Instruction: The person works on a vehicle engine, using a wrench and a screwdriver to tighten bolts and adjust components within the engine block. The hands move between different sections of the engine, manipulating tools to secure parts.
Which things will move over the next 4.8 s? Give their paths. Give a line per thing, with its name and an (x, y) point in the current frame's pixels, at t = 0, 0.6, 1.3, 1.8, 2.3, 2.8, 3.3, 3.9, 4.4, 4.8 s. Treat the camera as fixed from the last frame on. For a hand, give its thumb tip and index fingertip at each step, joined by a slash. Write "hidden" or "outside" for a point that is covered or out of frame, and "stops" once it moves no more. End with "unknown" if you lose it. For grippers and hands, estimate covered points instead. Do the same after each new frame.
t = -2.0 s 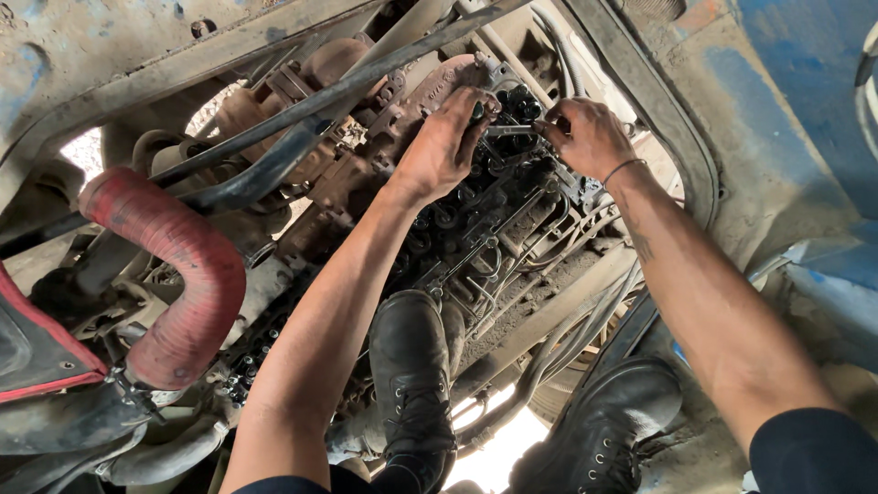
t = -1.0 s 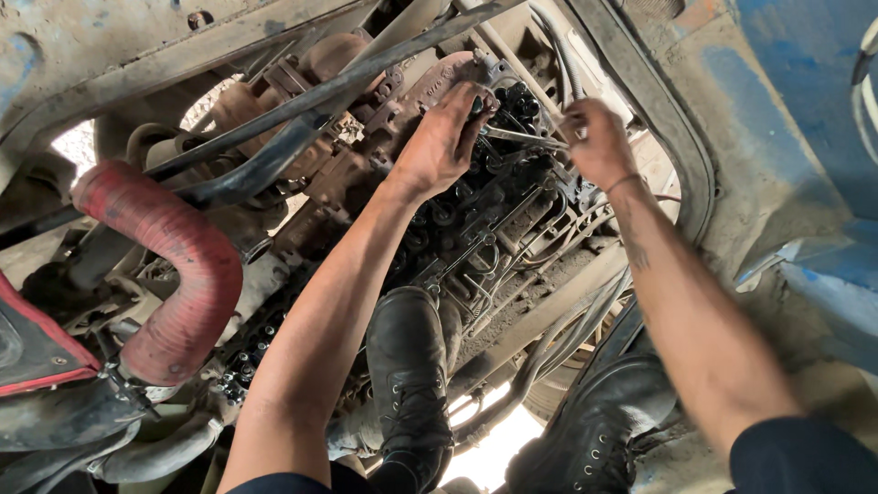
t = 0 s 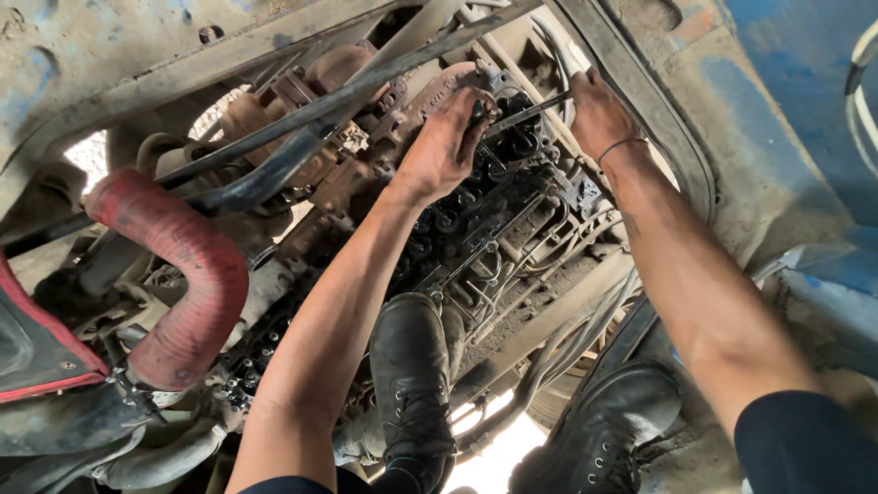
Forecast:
silver ring wrench: (530, 113) (544, 92) stops
left hand: (480, 122)/(488, 102) (476, 122)/(488, 100) (481, 122)/(489, 92) (483, 120)/(487, 83) (483, 122)/(496, 97) (482, 124)/(492, 95) (480, 121)/(489, 104) (481, 119)/(491, 92) stops
right hand: (586, 107)/(580, 105) (573, 128)/(573, 117) (543, 149)/(541, 150) (549, 145)/(544, 152) (547, 150)/(543, 154) stops

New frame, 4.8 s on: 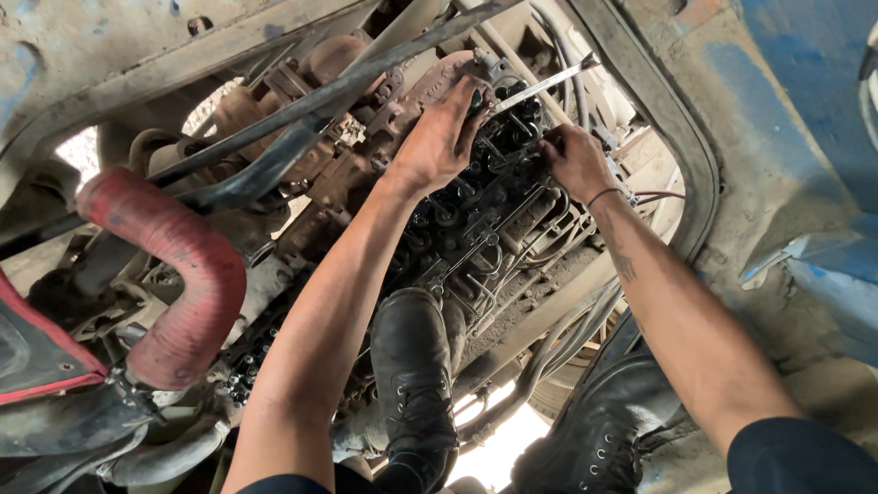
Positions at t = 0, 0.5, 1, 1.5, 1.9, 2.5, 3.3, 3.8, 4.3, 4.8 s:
silver ring wrench: (542, 85) (529, 91) (530, 95) (524, 122) (530, 97) (529, 104) (531, 92) (527, 87) (536, 106) hidden
right hand: (540, 146)/(545, 147) (575, 92)/(541, 62) (533, 92)/(546, 82) (542, 121)/(552, 124) (539, 92)/(555, 85) (536, 101)/(557, 94) (535, 85)/(551, 75) (529, 85)/(552, 65) (536, 97)/(557, 87) (556, 120)/(560, 115)

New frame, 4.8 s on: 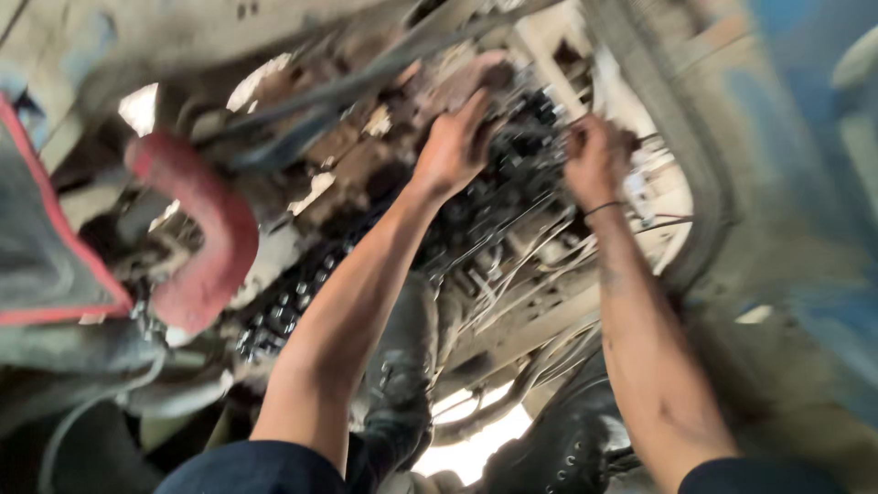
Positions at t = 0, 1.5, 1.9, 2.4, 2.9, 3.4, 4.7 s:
silver ring wrench: hidden (538, 108) (535, 104) (540, 127) (540, 119) (523, 125) (281, 223)
green-handled screwdriver: hidden (492, 102) (485, 97) (477, 99) (304, 132) (259, 226) (308, 207)
left hand: (499, 121)/(496, 96) (499, 114)/(496, 94) (492, 107)/(486, 81) (490, 99)/(487, 73) (344, 191)/(340, 171) (280, 230)/(273, 212) (300, 200)/(327, 223)
right hand: (574, 136)/(578, 132) (555, 106)/(566, 70) (550, 105)/(574, 76) (549, 130)/(571, 121) (562, 138)/(545, 114) (559, 139)/(533, 128) (529, 158)/(530, 152)

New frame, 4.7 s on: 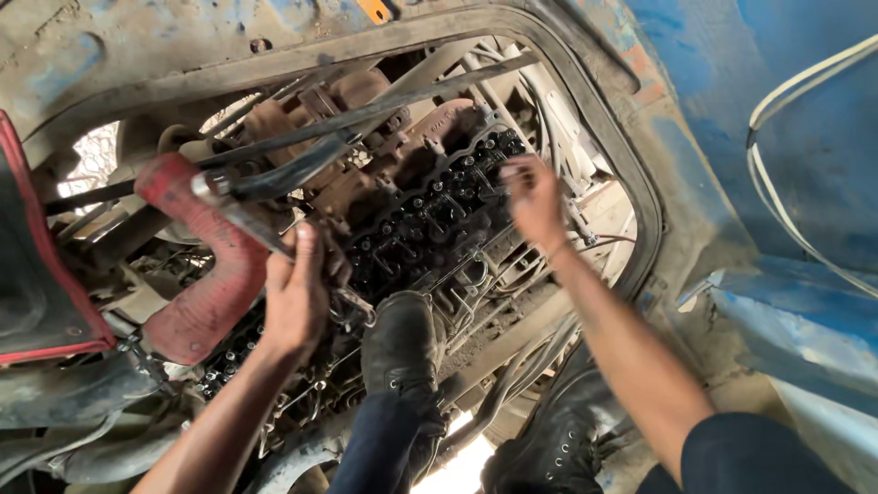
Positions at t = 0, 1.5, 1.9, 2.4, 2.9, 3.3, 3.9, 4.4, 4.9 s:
silver ring wrench: (281, 247) (268, 258) (266, 257) (272, 264) (279, 260) stops
green-handled screwdriver: (310, 231) (286, 240) (283, 237) (289, 244) (298, 239) (302, 238) (292, 246) (291, 246) (299, 245)
thin metal feeler gauge: hidden (531, 164) hidden hidden hidden hidden (534, 181) (523, 178) (520, 180)
left hand: (304, 223)/(327, 247) (289, 235)/(305, 259) (285, 237)/(302, 262) (293, 238)/(307, 262) (303, 239)/(315, 264) (307, 240)/(322, 260) (300, 241)/(311, 266) stops
right hand: (505, 185)/(503, 180) (528, 169)/(535, 161) (490, 183)/(505, 174) (494, 183)/(506, 173) (495, 179)/(509, 171) (494, 179)/(508, 171) (542, 177)/(545, 170) (531, 176)/(538, 174) (525, 176)/(535, 176)

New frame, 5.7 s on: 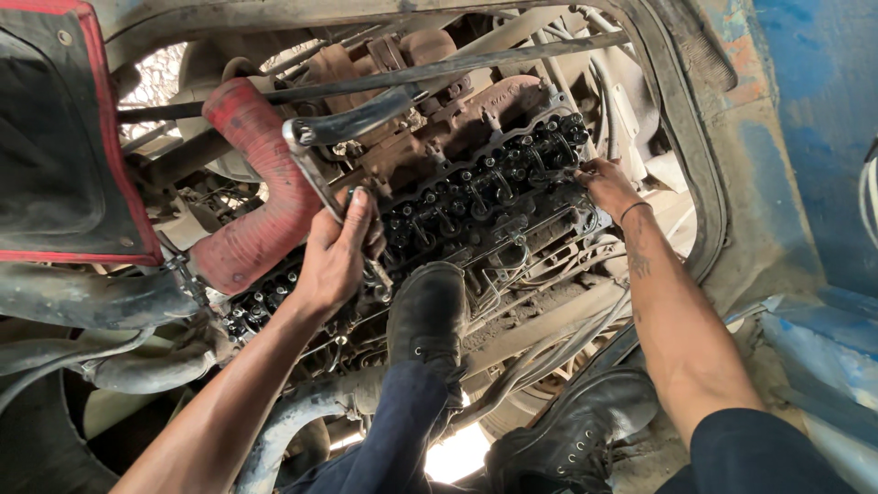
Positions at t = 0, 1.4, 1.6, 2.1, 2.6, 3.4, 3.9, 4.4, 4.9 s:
silver ring wrench: (336, 209) (490, 167) (505, 160) hidden hidden (495, 170) stops
green-handled screwdriver: (357, 195) (510, 122) (510, 132) (525, 133) (525, 132) (494, 133) (437, 220) (434, 229) (440, 235)
left hand: (363, 194)/(372, 217) (522, 134)/(504, 125) (527, 140)/(506, 132) (527, 139)/(510, 121) (535, 140)/(507, 119) (498, 136)/(484, 139) (439, 226)/(424, 232) (445, 239)/(424, 228) (432, 236)/(427, 230)
right hand: (577, 172)/(584, 173) (449, 184)/(447, 179) (452, 177)/(449, 176) (448, 163)/(443, 163) (452, 163)/(446, 163) (457, 199)/(449, 193) (478, 218)/(481, 191) (461, 211)/(449, 194) (457, 213)/(452, 198)

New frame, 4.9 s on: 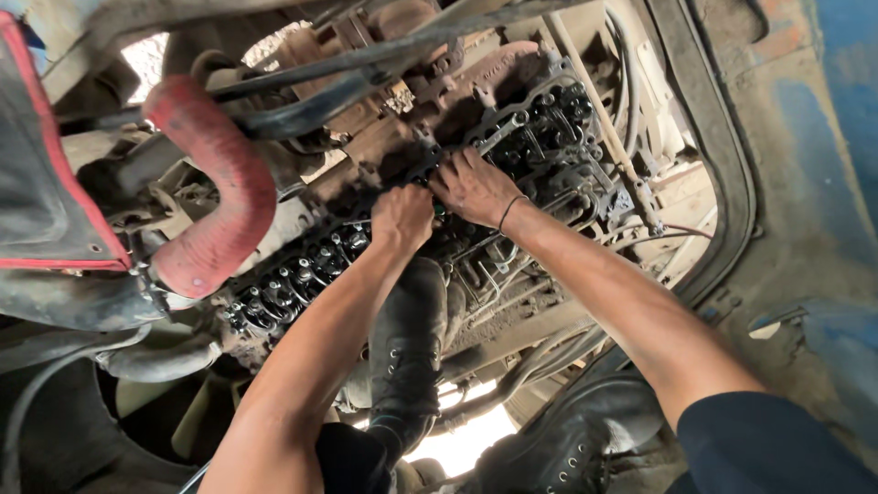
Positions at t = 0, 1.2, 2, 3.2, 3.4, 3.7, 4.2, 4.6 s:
silver ring wrench: (484, 147) (486, 167) (484, 152) (482, 154) (482, 153) (486, 148) (499, 139) (495, 138)
green-handled screwdriver: (434, 217) (461, 235) (421, 190) (434, 210) (443, 214) (434, 207) (518, 71) (514, 54)
left hand: (425, 218)/(419, 212) (464, 244)/(452, 239) (437, 195)/(422, 214) (442, 213)/(415, 209) (442, 216)/(423, 218) (444, 211)/(416, 208) (531, 80)/(531, 58) (532, 66)/(534, 55)
right hand: (447, 192)/(442, 176) (476, 193)/(452, 170) (524, 113)/(525, 108) (451, 196)/(437, 172) stops

